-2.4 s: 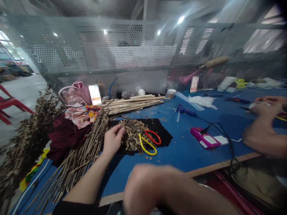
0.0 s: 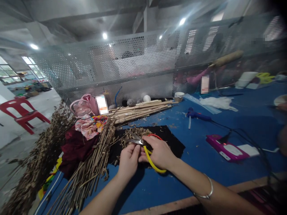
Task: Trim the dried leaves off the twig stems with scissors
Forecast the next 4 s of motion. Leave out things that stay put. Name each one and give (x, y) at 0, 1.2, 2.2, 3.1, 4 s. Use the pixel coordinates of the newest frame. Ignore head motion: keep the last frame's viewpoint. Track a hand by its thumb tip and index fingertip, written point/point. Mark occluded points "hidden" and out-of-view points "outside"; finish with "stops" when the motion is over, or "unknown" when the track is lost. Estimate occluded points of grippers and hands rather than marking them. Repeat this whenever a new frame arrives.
right hand: (140, 157)/(141, 139) (139, 158)/(140, 140) (139, 156)/(141, 142) (138, 161)/(141, 139) (141, 151)/(142, 142)

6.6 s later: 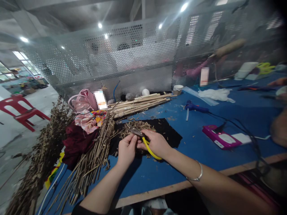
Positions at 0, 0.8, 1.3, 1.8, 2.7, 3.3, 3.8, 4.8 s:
left hand: (138, 136)/(141, 138) (138, 137)/(142, 140) (138, 136)/(141, 139) (138, 136)/(140, 142) (136, 135)/(134, 133) (138, 135)/(139, 135) stops

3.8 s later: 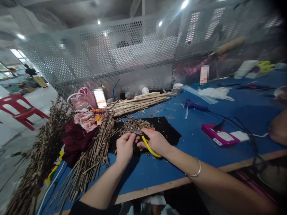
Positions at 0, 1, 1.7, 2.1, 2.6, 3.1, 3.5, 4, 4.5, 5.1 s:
left hand: (136, 133)/(138, 133) (136, 133)/(138, 134) (135, 133)/(139, 134) (135, 133)/(139, 136) (136, 133)/(139, 139) (137, 135)/(140, 140) (139, 136)/(142, 142) (136, 134)/(135, 136) (138, 136)/(139, 135) (135, 135)/(136, 135)

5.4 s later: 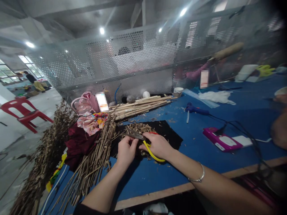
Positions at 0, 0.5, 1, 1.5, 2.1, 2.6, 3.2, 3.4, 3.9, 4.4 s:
scissors with yellow and red handles: (144, 142) (146, 140) (146, 136) (144, 133) (143, 134) (145, 130) (146, 135) stops
small dried leafy twig: (134, 139) (135, 137) (134, 131) (135, 131) (134, 131) (132, 128) (137, 133) stops
left hand: (137, 139)/(136, 143) (138, 138)/(137, 142) (138, 130)/(139, 133) (139, 131)/(140, 131) (137, 132)/(140, 132) (134, 128)/(132, 126) (141, 131)/(141, 132) stops
right hand: (141, 146)/(143, 139) (142, 143)/(144, 140) (141, 140)/(143, 132) (140, 143)/(142, 126) (138, 141)/(139, 129) (141, 135)/(142, 126) (141, 144)/(141, 128) (142, 143)/(142, 128) (142, 144)/(142, 128) (142, 146)/(143, 127)

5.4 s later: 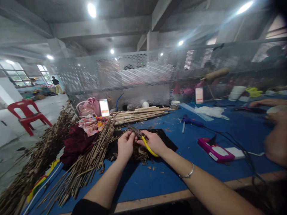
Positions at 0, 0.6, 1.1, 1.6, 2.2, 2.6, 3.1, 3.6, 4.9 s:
right hand: (138, 142)/(139, 135) (137, 146)/(139, 133) (138, 142)/(139, 135) (138, 144)/(139, 134) (138, 144)/(139, 134) (136, 146)/(139, 133) (137, 142)/(138, 136) (137, 148)/(138, 133) (135, 148)/(137, 135)

